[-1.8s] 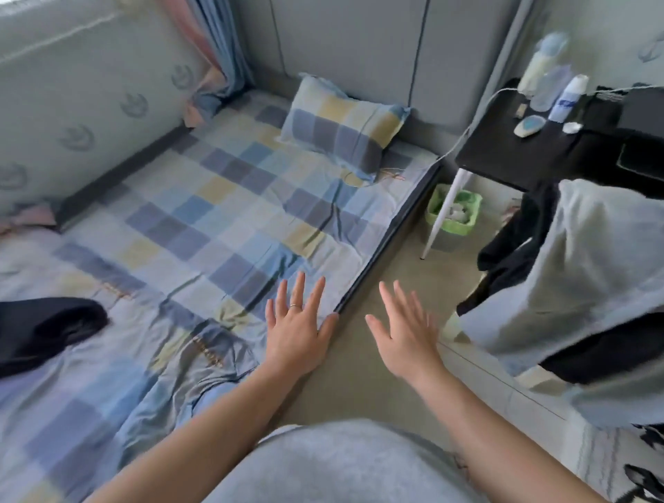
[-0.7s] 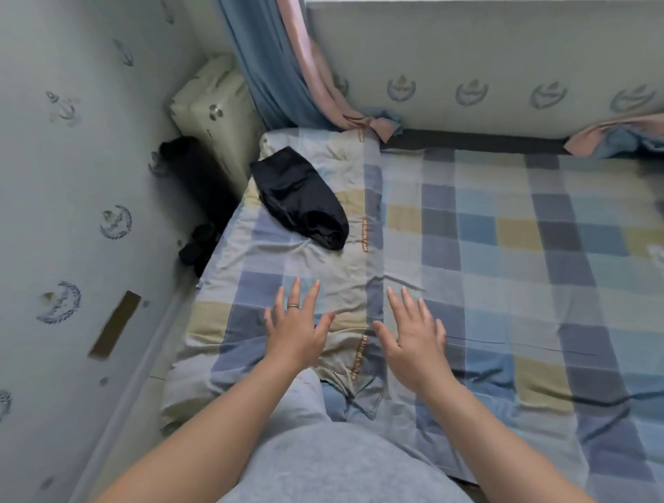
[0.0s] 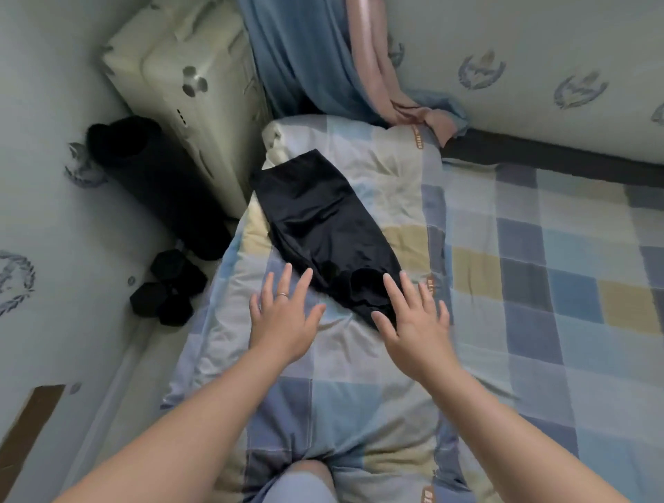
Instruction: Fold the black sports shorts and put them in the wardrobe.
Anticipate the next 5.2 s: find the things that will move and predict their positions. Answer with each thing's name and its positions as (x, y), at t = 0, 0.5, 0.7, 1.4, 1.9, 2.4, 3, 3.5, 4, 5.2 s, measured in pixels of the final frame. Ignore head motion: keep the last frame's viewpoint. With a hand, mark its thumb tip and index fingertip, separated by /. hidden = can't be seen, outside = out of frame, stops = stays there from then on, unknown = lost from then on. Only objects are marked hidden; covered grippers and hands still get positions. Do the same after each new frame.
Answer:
black sports shorts: (327, 233) (327, 233) (331, 240) (335, 256) (343, 267) (360, 306) (404, 433) outside outside outside
left hand: (320, 301)/(306, 268) (299, 199)/(277, 174) (296, 210)/(276, 193) (294, 208)/(280, 195) (303, 250)/(307, 244) (368, 396)/(366, 382) outside outside unknown
right hand: (375, 311)/(388, 275) (317, 209)/(321, 183) (307, 195)/(308, 167) (309, 204)/(317, 209) (345, 260)/(350, 267) (411, 397)/(414, 406) outside outside unknown

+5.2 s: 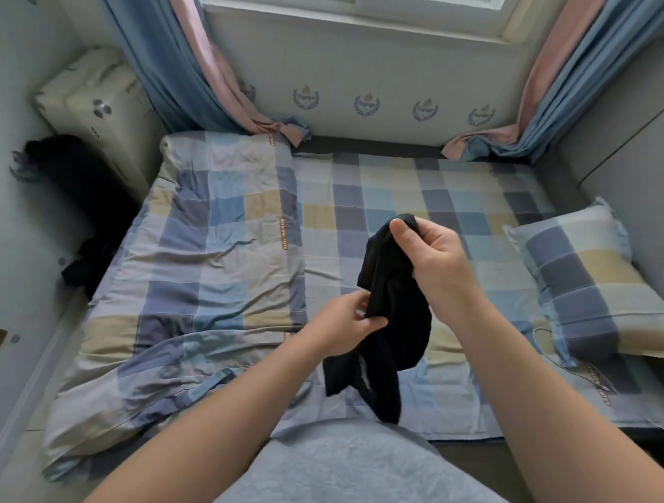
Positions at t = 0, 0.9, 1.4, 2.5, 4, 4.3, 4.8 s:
black sports shorts: (389, 311) (385, 310) (418, 320) (390, 299) (390, 323) (424, 329) (399, 331)
left hand: (385, 318)/(385, 302) (376, 232)/(385, 240) (416, 305)/(396, 285) (373, 258)/(369, 269) (400, 261)/(399, 266) (414, 320)/(402, 299) (369, 262)/(366, 270)
right hand: (392, 219)/(384, 239) (392, 305)/(385, 309) (434, 242)/(423, 248) (433, 279)/(417, 266) (412, 272)/(406, 279) (434, 253)/(429, 254) (453, 308)/(452, 293)

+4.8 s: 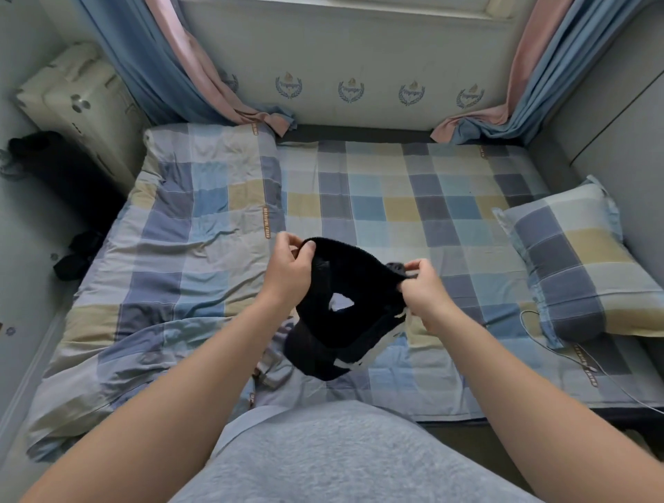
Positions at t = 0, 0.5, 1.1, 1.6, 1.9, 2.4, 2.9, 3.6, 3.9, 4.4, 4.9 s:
black sports shorts: (344, 309) (307, 327) (326, 310) (331, 309) (328, 318) (332, 296) (319, 283) (334, 279) (338, 271) (340, 319) (359, 283)
left hand: (310, 240)/(305, 248) (315, 267)/(331, 258) (232, 278)/(246, 272) (271, 275)/(273, 279) (289, 274)/(282, 275) (271, 249)/(274, 258) (271, 228)/(275, 245) (337, 220)/(337, 218) (338, 259)/(339, 237) (334, 277)/(340, 251) (336, 257)/(332, 242)
right hand: (403, 286)/(402, 271) (349, 272)/(357, 273) (414, 269)/(402, 271) (406, 273)/(400, 265) (420, 275)/(405, 277) (398, 261)/(391, 261) (404, 238)/(400, 236) (352, 242)/(343, 227) (375, 226)/(371, 200) (364, 293)/(360, 282) (375, 261)/(375, 248)

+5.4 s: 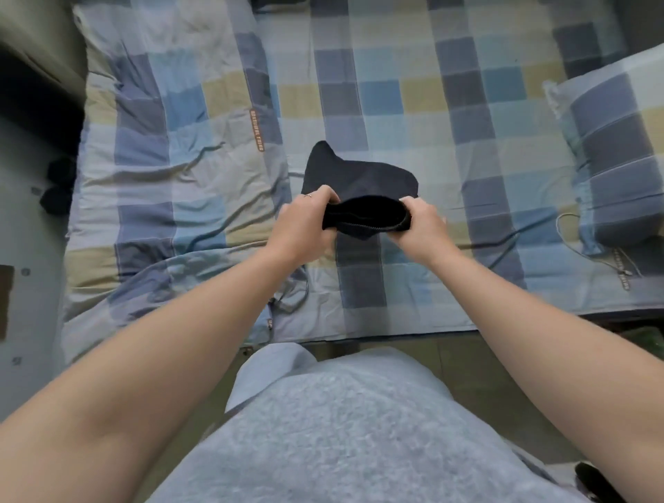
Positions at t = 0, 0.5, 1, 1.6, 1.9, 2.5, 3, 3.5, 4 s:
black sports shorts: (360, 190) (349, 293) (350, 299) (352, 290) (352, 293) (344, 319) (351, 381) outside outside
left hand: (330, 226)/(333, 206) (312, 363)/(319, 357) (326, 333)/(327, 324) (326, 280)/(312, 269) (335, 290)/(309, 287) (330, 307)/(321, 308) (334, 353)/(323, 346) (509, 489)/(499, 459) outside
right hand: (386, 229)/(390, 214) (360, 374)/(359, 365) (358, 342)/(362, 341) (387, 288)/(403, 282) (371, 299)/(395, 299) (365, 314)/(369, 319) (389, 383)/(395, 391) outside unknown

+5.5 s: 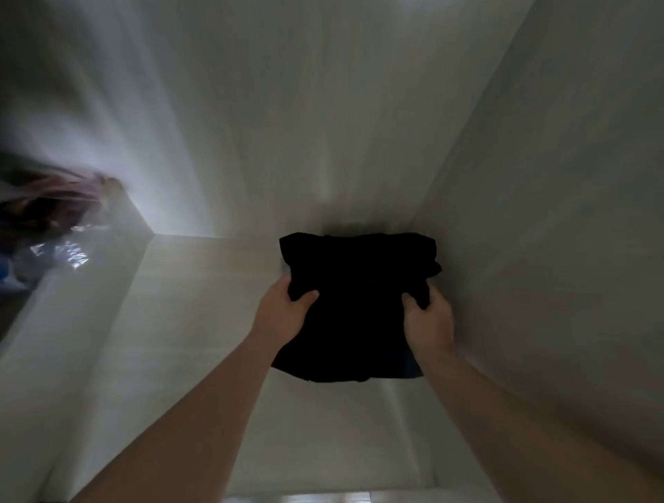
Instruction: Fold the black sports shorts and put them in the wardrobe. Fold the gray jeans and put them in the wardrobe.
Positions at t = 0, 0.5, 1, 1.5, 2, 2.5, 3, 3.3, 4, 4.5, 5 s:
black sports shorts: (358, 306) (351, 298) (352, 287) (352, 292) (352, 292) (352, 292) (352, 292) (352, 292) (352, 292) (352, 292) hidden
left hand: (317, 290)/(307, 269) (335, 352)/(298, 314) (318, 335)/(307, 294) (318, 410)/(292, 364) outside/(237, 457) outside unknown
right hand: (405, 294)/(400, 287) (356, 364)/(380, 316) (359, 344)/(375, 302) (358, 391)/(372, 353) outside/(351, 452) outside unknown

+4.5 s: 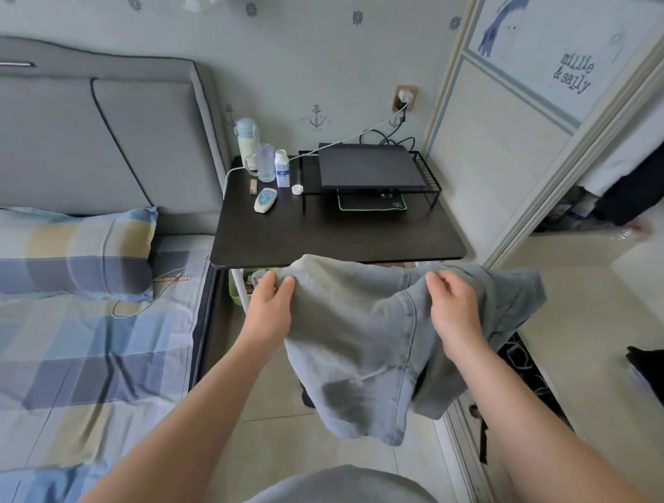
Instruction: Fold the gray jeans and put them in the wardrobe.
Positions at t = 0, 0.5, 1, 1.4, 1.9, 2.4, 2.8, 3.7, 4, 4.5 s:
gray jeans: (373, 337) (340, 209) outside hidden outside outside outside outside outside outside
left hand: (288, 278)/(285, 297) (204, 25)/(224, 30) unknown
right hand: (429, 273)/(424, 290) (392, 34)/(374, 13) unknown

